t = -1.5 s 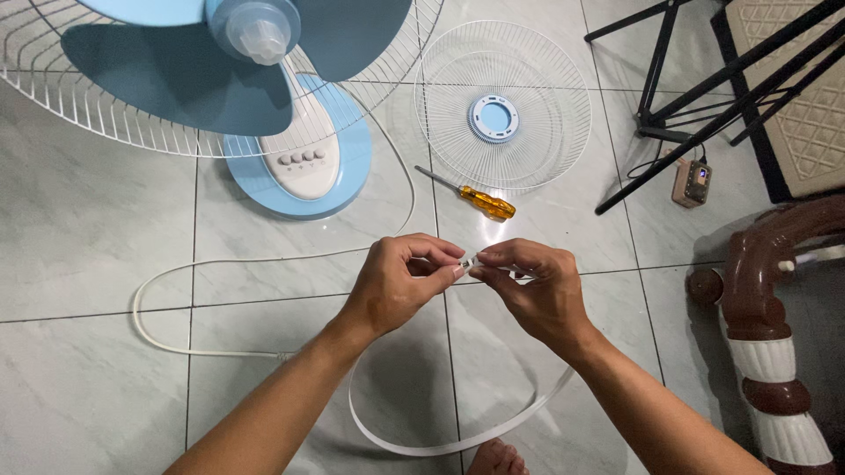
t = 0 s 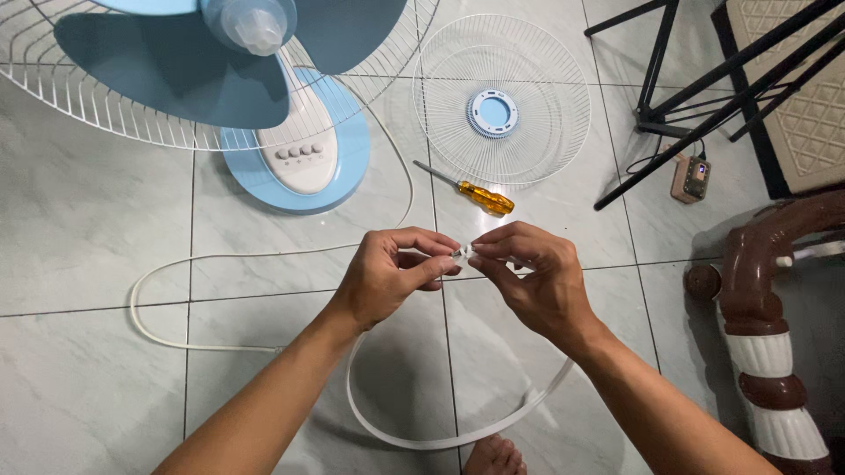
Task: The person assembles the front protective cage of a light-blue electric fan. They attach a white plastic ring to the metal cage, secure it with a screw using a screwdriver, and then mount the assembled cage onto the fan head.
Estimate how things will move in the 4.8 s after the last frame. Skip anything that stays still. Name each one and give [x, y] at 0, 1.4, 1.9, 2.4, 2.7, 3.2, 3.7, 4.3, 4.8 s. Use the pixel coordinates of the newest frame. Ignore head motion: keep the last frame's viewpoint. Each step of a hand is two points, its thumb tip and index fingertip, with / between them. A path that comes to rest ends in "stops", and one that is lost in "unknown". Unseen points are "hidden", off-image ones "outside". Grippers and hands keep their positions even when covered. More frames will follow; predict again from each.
small metal nut: [457, 253] [461, 258] [459, 265] [453, 270] [451, 272] [454, 274] [458, 271] [464, 263] [413, 223]
left hand: [447, 261]/[453, 260] [452, 263]/[458, 260] [451, 271]/[455, 264] [444, 275]/[444, 271] [444, 275]/[442, 272] [444, 282]/[446, 271] [447, 282]/[451, 270] [458, 264]/[453, 255] [376, 231]/[374, 229]
right hand: [472, 261]/[475, 252] [476, 269]/[477, 255] [470, 274]/[480, 263] [466, 277]/[474, 273] [464, 279]/[471, 274] [471, 283]/[473, 281] [472, 281]/[476, 280] [476, 273]/[481, 274] [475, 248]/[480, 251]

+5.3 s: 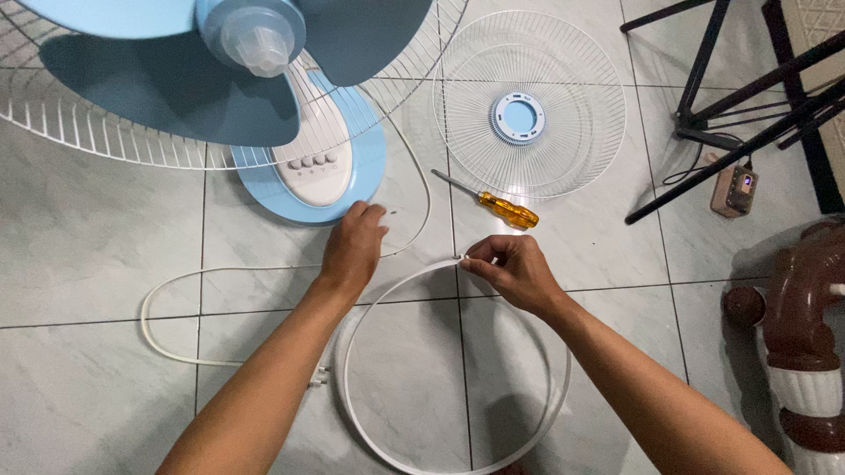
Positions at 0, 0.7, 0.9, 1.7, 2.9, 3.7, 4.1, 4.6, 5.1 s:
white plastic ring: [457, 367] [463, 369] [472, 376] [478, 398] [471, 396] [468, 394] [468, 395] [467, 400] [470, 389]
small metal nut: [392, 212] [437, 251] [456, 266] [465, 287] [459, 287] [459, 289] [460, 288] [458, 301] [461, 287]
left hand: [382, 229]/[382, 216] [430, 235]/[426, 236] [447, 271]/[445, 262] [457, 291]/[458, 286] [452, 291]/[454, 287] [452, 296]/[451, 289] [455, 294]/[452, 288] [451, 302]/[453, 296] [454, 294]/[452, 285]
right hand: [465, 264]/[469, 269] [475, 269]/[479, 269] [480, 281]/[487, 274] [480, 304]/[491, 301] [472, 302]/[480, 297] [471, 303]/[479, 301] [472, 300]/[480, 298] [470, 309]/[477, 305] [472, 296]/[479, 294]

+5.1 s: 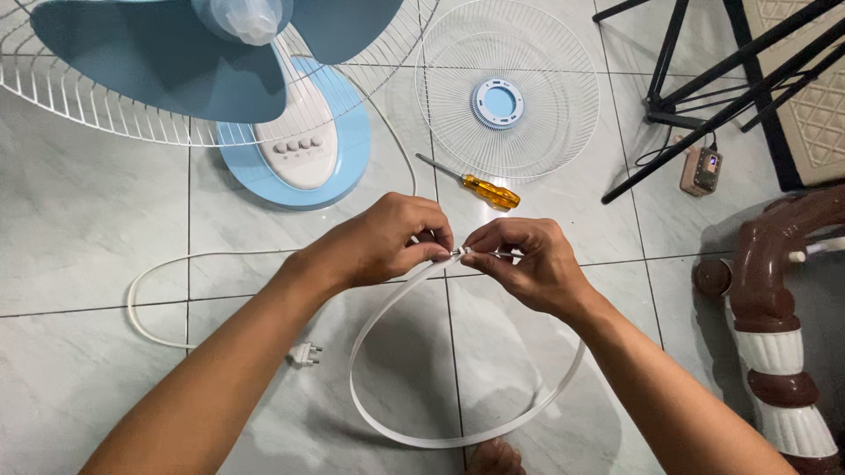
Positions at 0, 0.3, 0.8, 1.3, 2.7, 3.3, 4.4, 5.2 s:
white plastic ring: [466, 348] [467, 348] [469, 343] [466, 341] [452, 336] [447, 338] [427, 355] [402, 358]
small metal nut: [454, 252] [458, 248] [461, 238] [462, 233] [453, 235] [454, 237] [450, 240] hidden
left hand: [448, 259]/[445, 251] [457, 257]/[447, 251] [452, 262]/[462, 231] [448, 254]/[456, 229] [441, 245]/[446, 232] [435, 247]/[448, 223] [435, 250]/[448, 229] [436, 248]/[451, 238]
right hand: [465, 262]/[471, 260] [466, 259]/[470, 256] [475, 247]/[482, 247] [474, 242]/[481, 240] [472, 246]/[470, 237] [474, 247]/[469, 240] stops

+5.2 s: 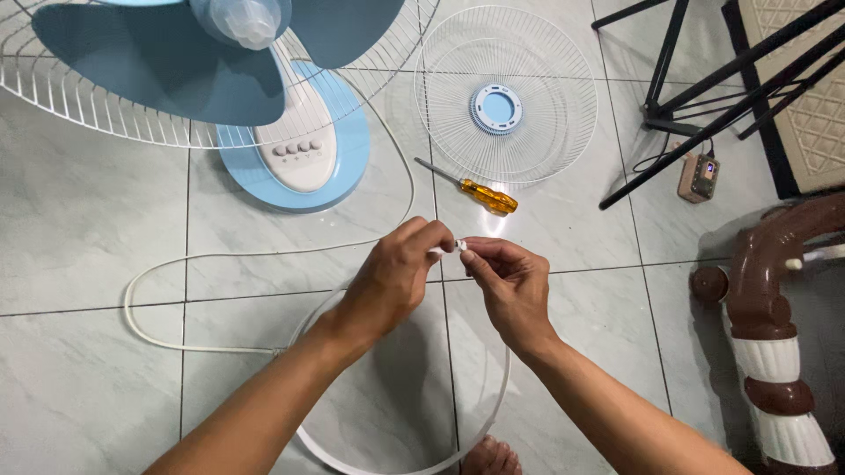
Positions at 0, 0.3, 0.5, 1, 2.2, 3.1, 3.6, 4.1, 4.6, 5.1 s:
white plastic ring: [400, 363] [400, 363] [401, 363] [433, 346] [442, 343] [455, 291] [465, 301] stops
white wire front fan cage with blue hub: [502, 100] [502, 100] [502, 100] [502, 100] [502, 100] [515, 98] [540, 105] [569, 127] [499, 248] [485, 319]
left hand: [435, 254]/[449, 243] [433, 252]/[453, 234] [430, 254]/[452, 246] [436, 254]/[445, 245] [430, 242]/[445, 226] [390, 211]/[386, 187] [455, 216]/[444, 147] [470, 188]/[452, 176] [359, 234]/[373, 240] [374, 260]/[362, 248]
right hand: [466, 256]/[461, 247] [466, 255]/[462, 247] [466, 255]/[461, 248] [470, 256]/[467, 245] [465, 244]/[460, 230] [566, 163]/[574, 152] [641, 139]/[639, 139] [713, 102]/[678, 106] [620, 185]/[601, 160] [555, 225]/[556, 248]

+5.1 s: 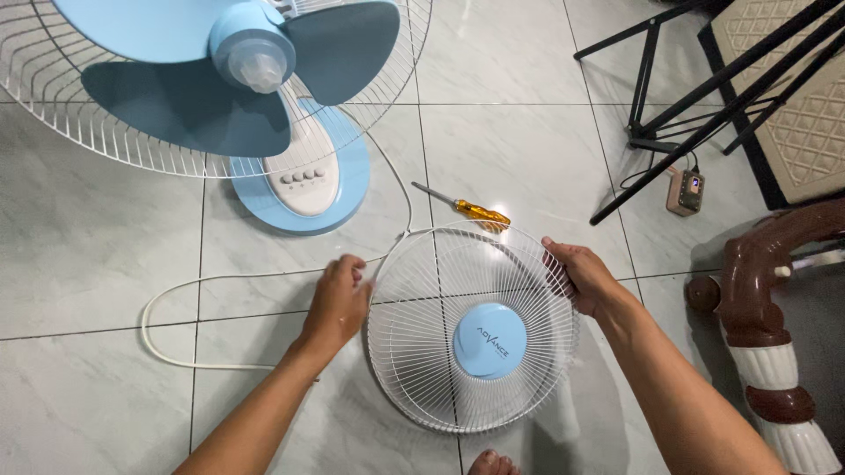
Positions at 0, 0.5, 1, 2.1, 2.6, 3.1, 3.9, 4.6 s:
white plastic ring: [459, 330] [367, 335] [325, 312] [431, 300] [431, 301] [434, 307] [425, 325] [425, 292]
white wire front fan cage with blue hub: [481, 332] [522, 276] [554, 238] [440, 305] [438, 309] [441, 321] [434, 337] [436, 306]
left hand: [373, 278]/[361, 267] [318, 245]/[324, 239] [252, 227]/[255, 227] [359, 239]/[359, 229] [352, 236]/[354, 226] [366, 235]/[367, 223] [352, 252]/[361, 244] [339, 235]/[346, 228]
right hand: [546, 240]/[547, 262] [600, 223]/[591, 237] [638, 217]/[625, 220] [520, 226]/[513, 248] [520, 217]/[502, 217] [507, 216]/[489, 210] [503, 236]/[486, 230] [545, 272]/[524, 260]

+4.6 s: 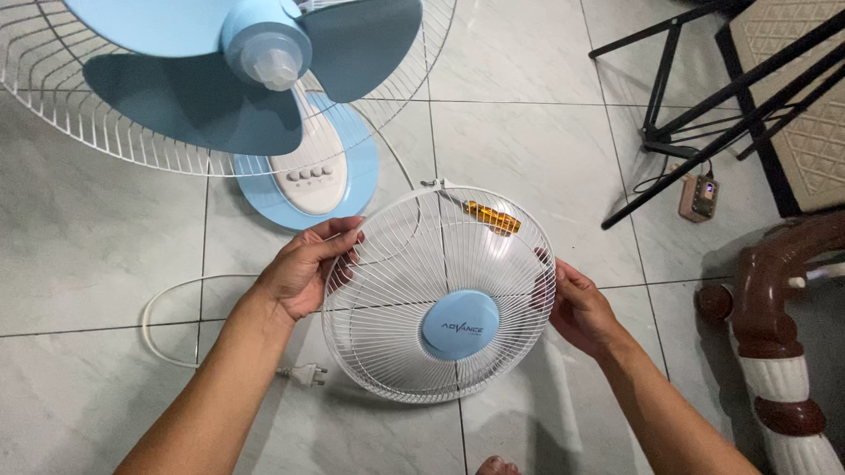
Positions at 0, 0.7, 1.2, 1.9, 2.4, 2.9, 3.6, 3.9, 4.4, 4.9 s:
white plastic ring: [438, 293] [444, 280] [447, 266] [450, 265] [530, 197] [528, 204] [550, 175] [560, 147] [537, 127] [549, 138]
white wire front fan cage with blue hub: [449, 307] [452, 294] [453, 282] [456, 276] [544, 203] [543, 205] [563, 183] [573, 161] [548, 138] [561, 148]
left hand: [351, 233]/[358, 226] [335, 223]/[348, 213] [327, 222]/[340, 211] [329, 211]/[343, 199] [406, 240]/[408, 204] [419, 250]/[422, 216] [416, 224]/[414, 188] [407, 207]/[407, 171] [393, 187]/[394, 181] [419, 192]/[420, 192]
right hand: [557, 275]/[536, 261] [575, 268]/[556, 250] [586, 244]/[559, 237] [586, 256]/[562, 232] [640, 238]/[639, 210] [633, 247]/[629, 229] [658, 241]/[649, 230] [673, 213]/[663, 216] [663, 198]/[657, 196] [662, 206]/[662, 191]

